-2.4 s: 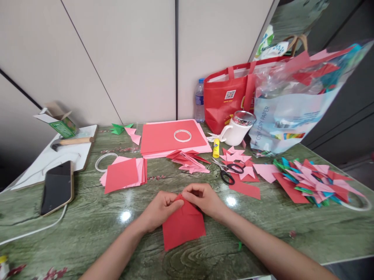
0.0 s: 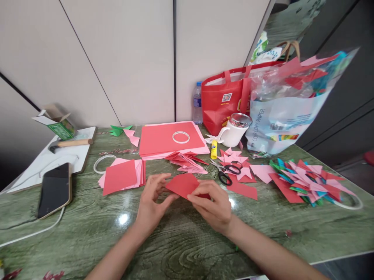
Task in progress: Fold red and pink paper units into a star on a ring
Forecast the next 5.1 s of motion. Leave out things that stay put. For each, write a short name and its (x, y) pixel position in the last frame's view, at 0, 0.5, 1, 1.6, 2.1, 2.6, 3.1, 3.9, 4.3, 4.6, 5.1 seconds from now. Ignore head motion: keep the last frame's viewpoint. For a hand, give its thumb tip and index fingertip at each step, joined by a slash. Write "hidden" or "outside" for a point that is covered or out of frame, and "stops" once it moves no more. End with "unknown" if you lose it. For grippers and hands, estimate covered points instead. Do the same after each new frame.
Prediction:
red folding paper: (185, 187) (184, 180) (182, 177) (184, 178) stops
left hand: (176, 194)/(172, 176) (180, 198)/(179, 183) (177, 194)/(178, 185) (177, 195)/(178, 187) (180, 195)/(178, 181) (180, 194)/(180, 181) (178, 192)/(177, 189) (178, 192)/(176, 183) stops
right hand: (195, 196)/(186, 200) (192, 195)/(184, 197) (183, 196)/(185, 192) (183, 196)/(187, 196) (186, 190)/(189, 190) (186, 190)/(190, 191) (185, 192)/(188, 191) (186, 194)/(187, 194) (185, 192)/(187, 192) (185, 191)/(186, 190) (186, 190)/(186, 188)

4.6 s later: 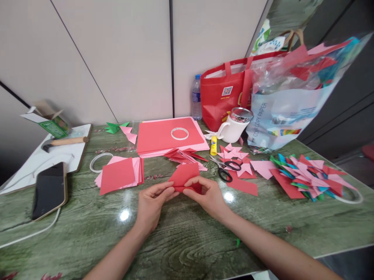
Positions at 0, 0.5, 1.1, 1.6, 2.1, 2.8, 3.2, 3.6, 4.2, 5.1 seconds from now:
left hand: (175, 189)/(173, 183) (175, 189)/(174, 182) (173, 187)/(172, 181) (177, 192)/(175, 177) (176, 192)/(176, 180) (179, 195)/(178, 185) (180, 195)/(179, 186) (180, 194)/(179, 187) (180, 195)/(178, 188) (173, 189)/(171, 181)
right hand: (184, 190)/(185, 188) (185, 189)/(185, 186) (185, 189)/(184, 189) (188, 189)/(185, 190) (188, 188)/(185, 188) (187, 190)/(186, 185) (185, 191)/(186, 188) (184, 190)/(185, 190) (183, 195)/(187, 178) (186, 189)/(189, 167)

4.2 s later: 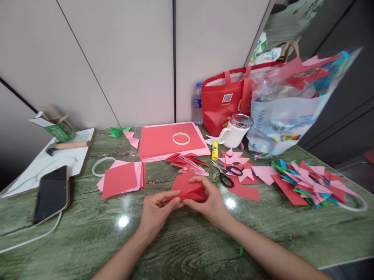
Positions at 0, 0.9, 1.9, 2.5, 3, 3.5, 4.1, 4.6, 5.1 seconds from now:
red folding paper: (188, 187) (182, 182) (186, 191) (188, 187) (187, 187) (188, 186) (183, 190) (187, 201) (187, 206)
smartphone: (52, 194) (52, 194) (52, 194) (52, 194) (47, 190) (47, 189) (46, 200) stops
left hand: (182, 200)/(180, 193) (176, 194)/(174, 186) (178, 198)/(180, 187) (158, 181)/(154, 168) (68, 175)/(46, 184) (79, 170)/(65, 172) (185, 202)/(177, 180) (181, 203)/(183, 191) (178, 198)/(180, 197)
right hand: (185, 200)/(189, 183) (189, 194)/(191, 172) (185, 202)/(184, 183) (187, 197)/(188, 179) (186, 195)/(188, 180) (187, 195)/(188, 179) (185, 203)/(184, 182) (187, 196)/(188, 179) (187, 195)/(186, 187)

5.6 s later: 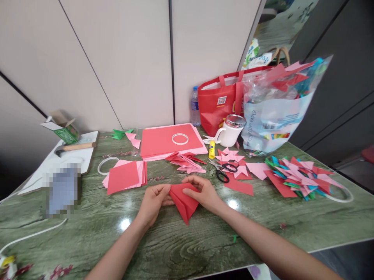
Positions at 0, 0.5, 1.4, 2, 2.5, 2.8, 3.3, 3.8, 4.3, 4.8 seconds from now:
red folding paper: (185, 201) (184, 205) (184, 207) (183, 207) (179, 213) (174, 216) (176, 209) (178, 220) stops
left hand: (174, 186)/(178, 189) (182, 194)/(185, 195) (181, 193)/(177, 189) (177, 188)/(176, 189) (176, 188)/(173, 199) (181, 193)/(184, 198) (180, 193)/(181, 206) (185, 200)/(184, 216) (184, 194)/(172, 212) (187, 195)/(188, 214)
right hand: (183, 190)/(183, 184) (184, 190)/(182, 190) (179, 203)/(182, 196) (179, 201)/(180, 193) (181, 199)/(180, 197) (182, 218)/(183, 199) (184, 190)/(178, 192) (180, 197)/(178, 196) (181, 198)/(179, 196) (182, 201)/(183, 198)

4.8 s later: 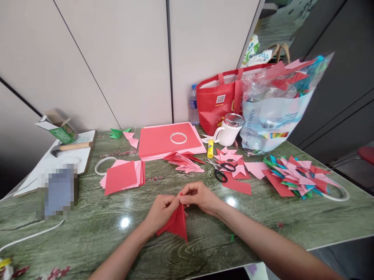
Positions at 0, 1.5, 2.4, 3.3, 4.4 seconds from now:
right hand: (180, 202)/(181, 199) (180, 199)/(177, 195) (180, 207)/(177, 195) (180, 198)/(179, 190) (180, 194)/(181, 196)

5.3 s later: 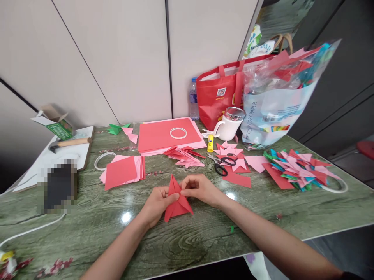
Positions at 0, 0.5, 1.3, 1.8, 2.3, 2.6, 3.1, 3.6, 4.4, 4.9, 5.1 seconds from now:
red folding paper: (177, 201) (176, 200) (173, 192) (179, 199) (182, 204) (184, 209) (188, 216) (189, 218) (181, 205) (183, 208) (180, 206)
left hand: (183, 196)/(184, 198) (181, 193)/(183, 194) (178, 187)/(175, 176) (183, 193)/(178, 177) (186, 198)/(184, 206) (190, 203)/(185, 211) (195, 207)/(189, 217) (195, 209)/(189, 221) (187, 196)/(184, 209) (180, 187)/(175, 203) (175, 184)/(171, 200)
right hand: (180, 196)/(182, 190) (181, 201)/(179, 190) (180, 184)/(180, 186) (180, 187)/(179, 190) (180, 189)/(182, 193) (180, 187)/(185, 193) (180, 183)/(188, 195) (181, 186)/(189, 198) (180, 184)/(181, 193) (178, 188)/(184, 198) (178, 187)/(183, 197)

